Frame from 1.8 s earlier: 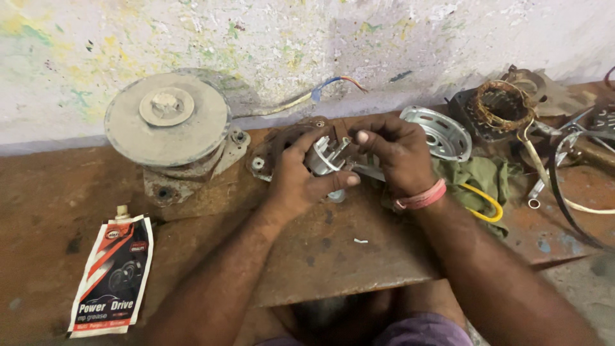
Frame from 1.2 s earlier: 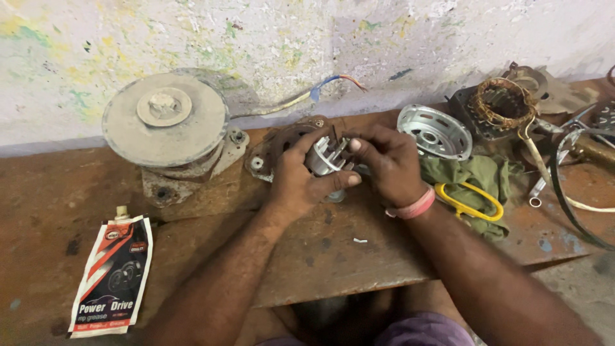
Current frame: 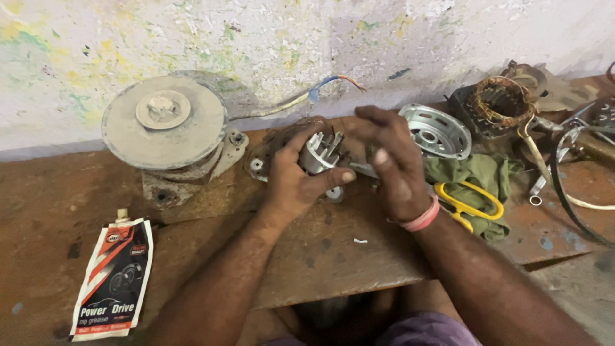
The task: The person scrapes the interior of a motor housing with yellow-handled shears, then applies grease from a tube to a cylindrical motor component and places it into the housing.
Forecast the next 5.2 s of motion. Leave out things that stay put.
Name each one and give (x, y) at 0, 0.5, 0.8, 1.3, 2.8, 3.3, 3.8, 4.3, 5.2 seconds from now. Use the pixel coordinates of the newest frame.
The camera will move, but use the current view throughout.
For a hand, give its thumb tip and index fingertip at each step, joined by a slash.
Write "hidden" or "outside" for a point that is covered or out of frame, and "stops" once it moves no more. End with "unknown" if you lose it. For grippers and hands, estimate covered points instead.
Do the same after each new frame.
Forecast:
silver cylindrical motor rotor: (320, 155) (313, 149) (314, 149) (313, 150) (315, 149) (317, 149) (321, 153) (319, 152) (337, 152)
left hand: (349, 177)/(329, 127) (338, 162)/(325, 125) (339, 161)/(326, 121) (344, 169)/(323, 123) (336, 162)/(325, 128) (340, 164)/(321, 123) (350, 175)/(325, 123) (349, 170)/(321, 121) (303, 165)/(319, 118)
right hand: (378, 154)/(353, 128) (378, 164)/(347, 125) (360, 172)/(338, 130) (385, 157)/(353, 118) (374, 165)/(355, 115) (368, 166)/(355, 112) (350, 177)/(347, 118) (351, 178)/(347, 121) (326, 178)/(368, 105)

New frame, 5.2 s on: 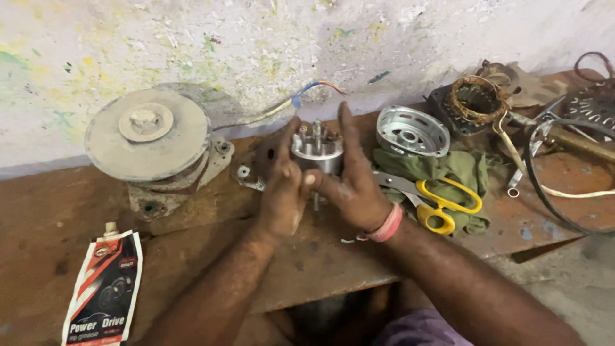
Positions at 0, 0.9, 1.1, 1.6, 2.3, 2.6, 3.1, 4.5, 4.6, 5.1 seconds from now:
silver cylindrical motor rotor: (316, 154) (485, 149) (493, 155) stops
small green scraping tool: hidden (357, 161) (357, 161) (357, 161) (331, 153) (319, 149) (300, 143) hidden hidden hidden
left hand: (283, 168)/(299, 122) (281, 138)/(273, 124) (286, 141)/(277, 127) (283, 138)/(277, 128) (281, 139)/(273, 128) (283, 139)/(277, 130) (302, 153)/(298, 129) (291, 139)/(279, 123) stops
right hand: (308, 180)/(345, 106) (465, 160)/(513, 95) (466, 155)/(476, 134) (429, 170)/(443, 175) (354, 156)/(353, 147) (350, 155)/(352, 142) (314, 141)/(309, 135) (312, 147)/(313, 138) (311, 147)/(307, 138) (314, 137)/(317, 135)

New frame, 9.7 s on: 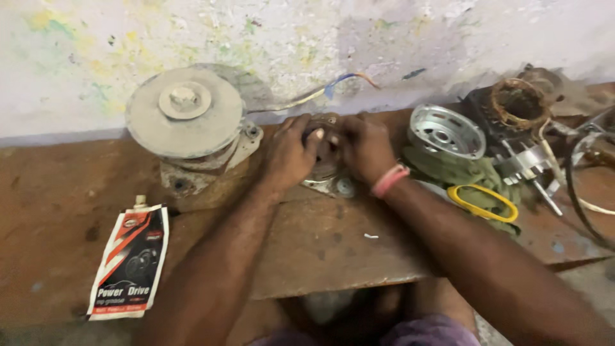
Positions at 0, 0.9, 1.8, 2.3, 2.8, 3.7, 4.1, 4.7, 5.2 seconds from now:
yellow-handled shears: (445, 194) (445, 194) (459, 190) (462, 175) (452, 185) (431, 190) (435, 182) (433, 183) (440, 187)
left hand: (318, 133)/(307, 116) (316, 129)/(305, 112) (335, 166)/(304, 107) (336, 177)/(319, 109) (332, 185)/(317, 109) (324, 193)/(322, 113) (326, 194)/(322, 113) (326, 192)/(319, 111) (341, 184)/(324, 101)
right hand: (341, 139)/(343, 132) (338, 136)/(337, 124) (367, 179)/(368, 167) (373, 150)/(373, 132) (364, 158)/(352, 147) (344, 174)/(339, 147) (348, 169)/(350, 156) (351, 168)/(345, 152) (386, 115)/(377, 111)

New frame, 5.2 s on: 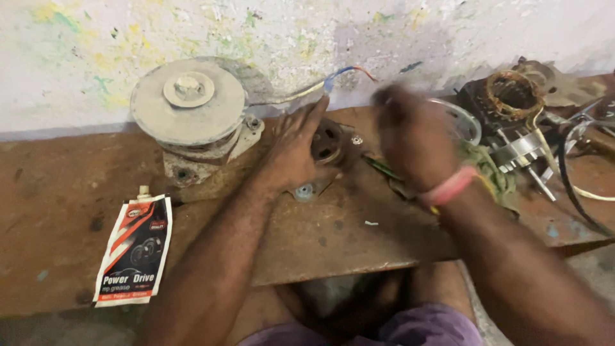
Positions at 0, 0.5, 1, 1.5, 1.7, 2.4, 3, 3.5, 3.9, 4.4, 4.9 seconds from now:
yellow-handled shears: (437, 173) (321, 169) (284, 165) (302, 166) (256, 183) (247, 178) (250, 172) (238, 182) (231, 186) (228, 183) (244, 182)
rusty brown motor end housing: (326, 146) (344, 146) (325, 145) (345, 149) stops
left hand: (340, 176)/(324, 93) (331, 149)/(335, 118) (303, 141)/(304, 129) (324, 139)/(317, 135) (314, 157)/(305, 159) (317, 146)/(304, 150) (327, 138)/(315, 123) (314, 158)/(304, 158) (304, 156)/(290, 158) (306, 162)/(294, 156) (315, 157)/(311, 151)
right hand: (384, 105)/(376, 101) (356, 85)/(352, 79) (325, 170)/(325, 110) (341, 184)/(351, 108) (339, 183)/(353, 109) (338, 181)/(350, 110) stops

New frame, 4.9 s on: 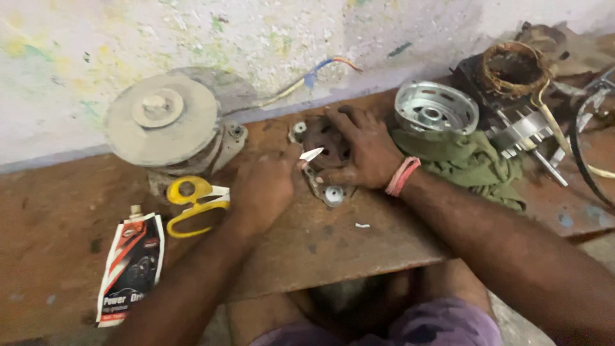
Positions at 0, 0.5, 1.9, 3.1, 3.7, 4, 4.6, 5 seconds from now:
yellow-handled shears: (226, 193) (233, 191) (236, 187) (235, 185) (231, 183) (234, 180) (239, 178) (236, 186)
left hand: (296, 160)/(294, 153) (306, 159)/(297, 155) (306, 159)/(304, 156) (297, 154)/(296, 148) (298, 160)/(300, 156) (308, 149)/(300, 155) (301, 150)/(302, 146) (301, 154)/(300, 149)

